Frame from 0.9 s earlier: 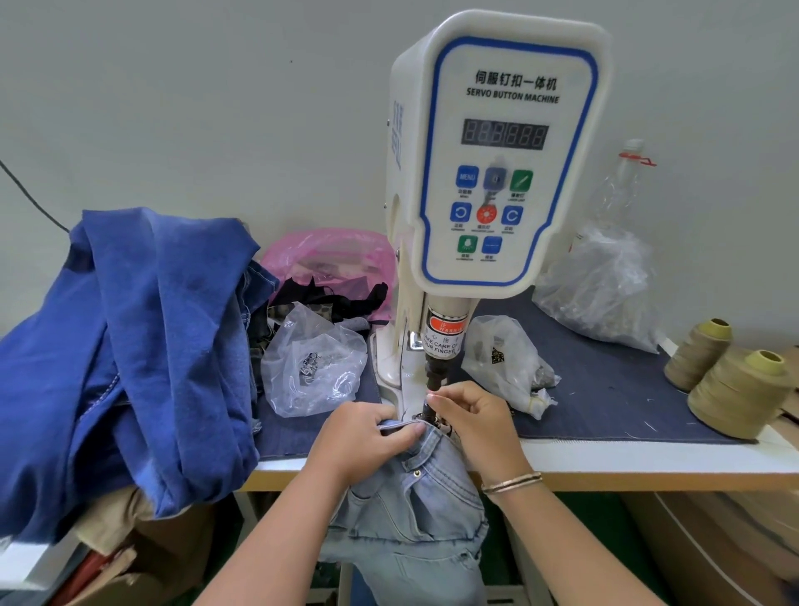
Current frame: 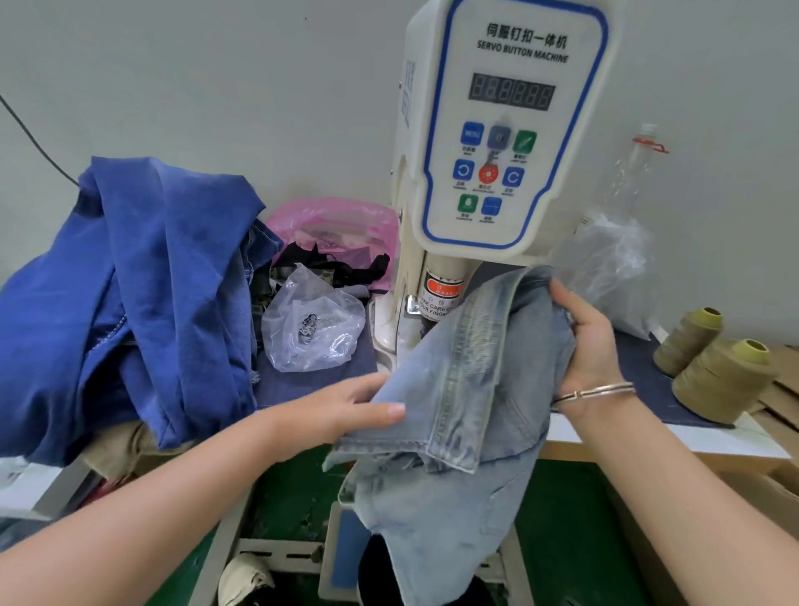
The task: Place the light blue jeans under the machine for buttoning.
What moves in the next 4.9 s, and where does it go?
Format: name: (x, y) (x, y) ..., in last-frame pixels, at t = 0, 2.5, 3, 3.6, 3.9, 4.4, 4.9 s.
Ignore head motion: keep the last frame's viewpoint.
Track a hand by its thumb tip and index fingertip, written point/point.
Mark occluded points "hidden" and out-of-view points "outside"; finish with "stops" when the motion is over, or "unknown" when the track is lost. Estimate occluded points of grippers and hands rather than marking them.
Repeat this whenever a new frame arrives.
light blue jeans: (456, 425) (542, 438) (445, 452) (454, 478) (451, 505) (420, 474) (413, 465)
left hand: (411, 411)/(432, 385) (391, 395)/(423, 371) (368, 322)/(363, 302) (426, 435)/(412, 439) (409, 419)/(418, 411) (342, 398)/(367, 375) (385, 336)/(384, 349)
right hand: (539, 282)/(503, 283) (645, 284)/(636, 240) (518, 454)/(518, 420) (459, 404)/(439, 414) (493, 454)/(482, 469) (433, 350)/(423, 355) (439, 353)/(437, 336)

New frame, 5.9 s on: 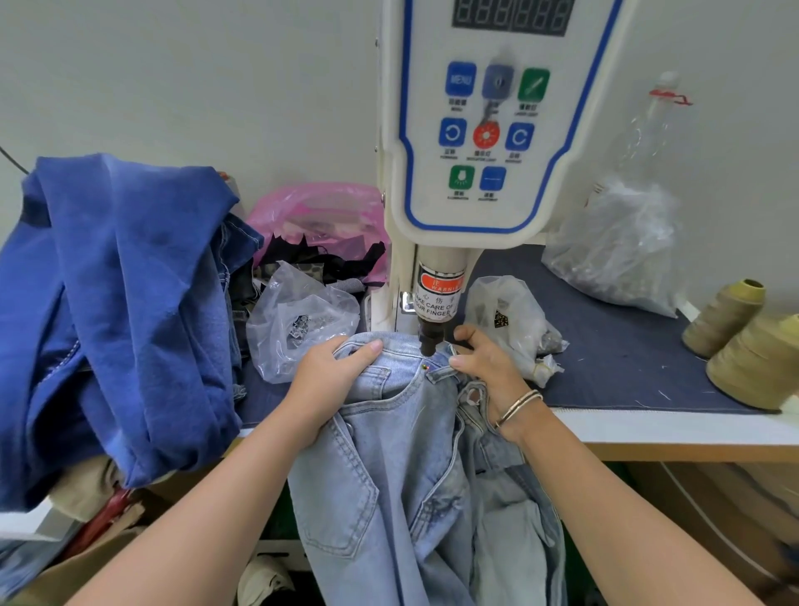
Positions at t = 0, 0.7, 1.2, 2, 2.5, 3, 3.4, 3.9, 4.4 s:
light blue jeans: (418, 475) (406, 492) (408, 491) (396, 501) (398, 501) (373, 521) (381, 504) (374, 500) (375, 501)
left hand: (379, 341)/(382, 346) (368, 356)/(366, 383) (378, 372)/(369, 399) (382, 378)/(364, 407) (382, 376)/(368, 407) (379, 385)/(374, 408) (374, 386)/(367, 397) (366, 386)/(371, 396) (371, 393)/(374, 406)
right hand: (444, 363)/(447, 340) (506, 327)/(505, 321) (484, 332)/(509, 327) (433, 356)/(439, 365) (428, 364)/(427, 363) (370, 370)/(359, 383) (321, 321)/(315, 317) (305, 317)/(306, 319) (313, 312)/(315, 315)

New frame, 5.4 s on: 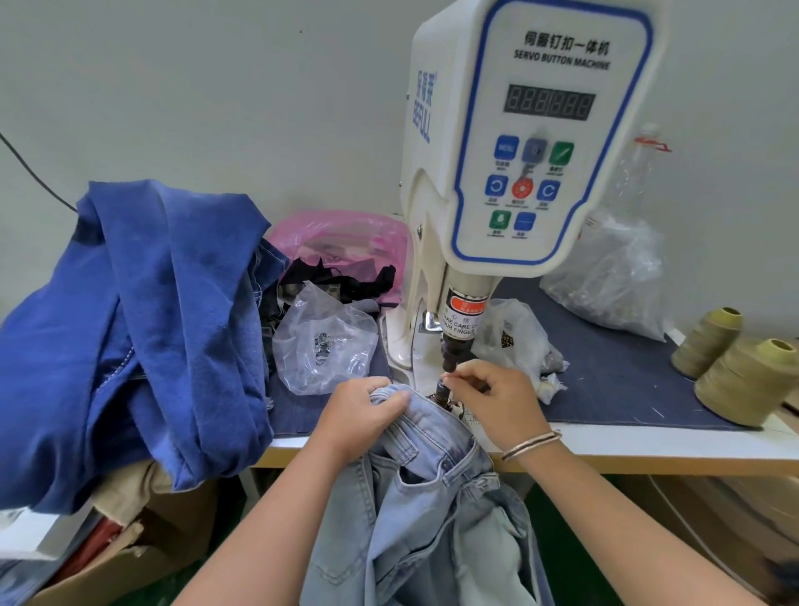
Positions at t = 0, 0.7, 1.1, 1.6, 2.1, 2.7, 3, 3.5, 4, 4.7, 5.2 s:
light blue jeans: (418, 512) (421, 506) (448, 497) (434, 493) (438, 467) (446, 474) (447, 475) (446, 477) (444, 478) (441, 504) (435, 520)
left hand: (406, 394)/(383, 413) (429, 369)/(425, 396) (439, 462)/(440, 396) (384, 429)/(417, 405) (421, 379)/(422, 374) (427, 373)/(433, 373) (426, 372)/(434, 375) (425, 373)/(433, 374) (426, 394)/(421, 378) (405, 432)/(384, 428) (432, 505)/(440, 493)
right hand: (446, 380)/(445, 385) (419, 444)/(427, 392) (466, 390)/(449, 380) (446, 391)/(447, 403) (452, 356)/(458, 356) (478, 391)/(468, 339) (481, 385)/(471, 335) (478, 388)/(471, 337) (473, 372)/(459, 355) (501, 346)/(495, 352) (506, 339)/(505, 341)

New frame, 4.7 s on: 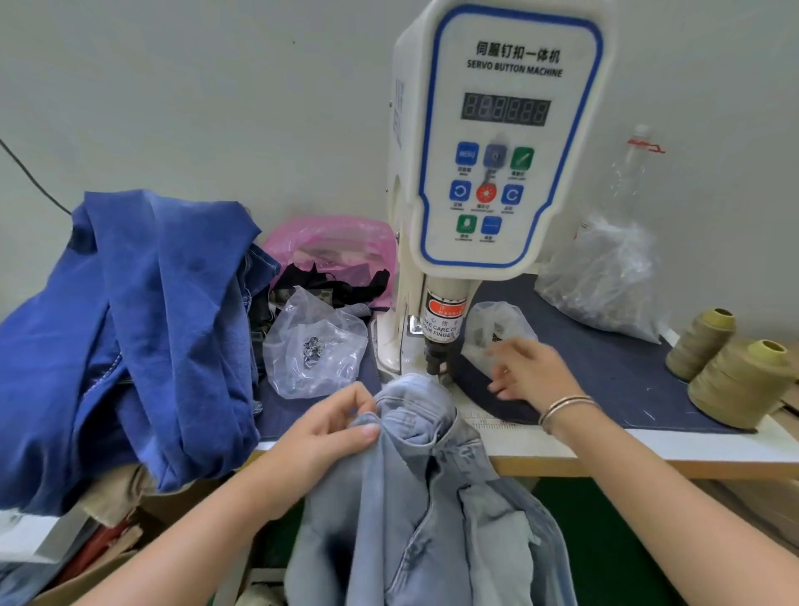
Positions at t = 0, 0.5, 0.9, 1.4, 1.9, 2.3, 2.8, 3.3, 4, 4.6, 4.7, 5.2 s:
light blue jeans: (418, 506) (411, 521) (408, 497) (394, 501) (402, 505) (395, 511) (381, 519) (360, 508) (372, 517) (408, 527) stops
left hand: (384, 434)/(364, 431) (410, 507)/(416, 494) (386, 431)/(378, 428) (405, 428)/(396, 435) (388, 428)/(380, 436) (389, 426)/(380, 435) (383, 425)/(377, 432) (379, 427)/(386, 417) (378, 425)/(382, 411) (383, 423)/(379, 429) stops
right hand: (489, 348)/(482, 355) (497, 342)/(496, 344) (499, 348)/(503, 346) (480, 344)/(483, 353) (430, 377)/(432, 383) (438, 373)/(427, 377) (354, 376)/(338, 378) (327, 340)/(322, 340) (314, 332)/(320, 337) (451, 400)/(448, 396) (446, 391)/(450, 394) (428, 382)/(424, 385)

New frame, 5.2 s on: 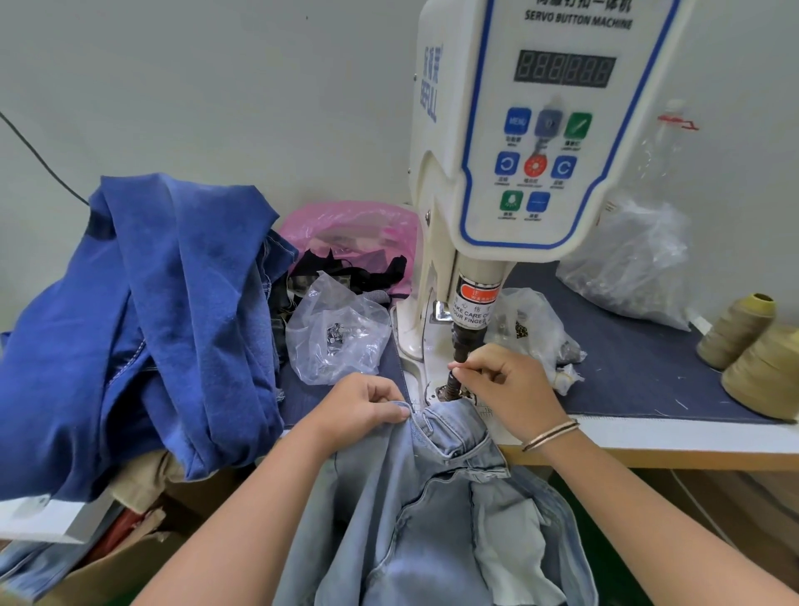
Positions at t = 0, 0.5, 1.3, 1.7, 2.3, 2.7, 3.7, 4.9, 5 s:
light blue jeans: (431, 515) (426, 522) (447, 490) (445, 491) (454, 510) (400, 476) (383, 483) (376, 491) (376, 492)
left hand: (407, 412)/(403, 417) (437, 423)/(436, 425) (411, 393)/(410, 369) (413, 395)/(409, 368) (436, 437)/(439, 403) (379, 373)/(391, 367) (360, 418)/(380, 405) (364, 410)/(374, 399) (363, 410)/(375, 396)
right hand: (454, 370)/(451, 374) (446, 458)/(438, 428) (471, 383)/(471, 383) (473, 384)/(473, 384) (459, 405)/(467, 401) (499, 463)/(501, 396) (516, 333)/(515, 331) (504, 326)/(505, 340) (481, 349)/(480, 357)

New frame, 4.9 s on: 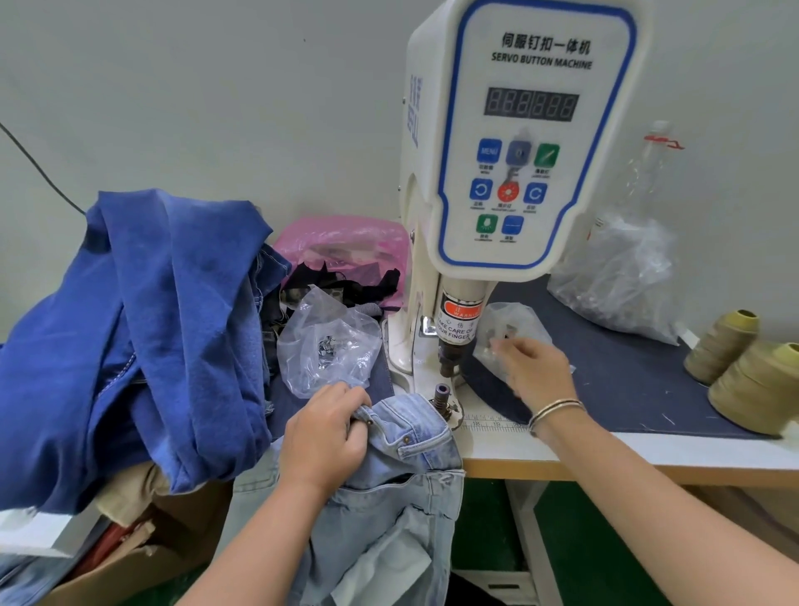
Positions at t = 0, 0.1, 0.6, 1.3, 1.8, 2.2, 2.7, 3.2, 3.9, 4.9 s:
right hand: (492, 341)/(492, 354) (468, 363)/(467, 371) (446, 378)/(440, 387) (434, 382)/(432, 391) (435, 379)/(434, 378) (441, 382)/(436, 386) (452, 380)/(446, 386) (450, 378)/(441, 388) (442, 372)/(425, 376) (335, 342)/(328, 337)

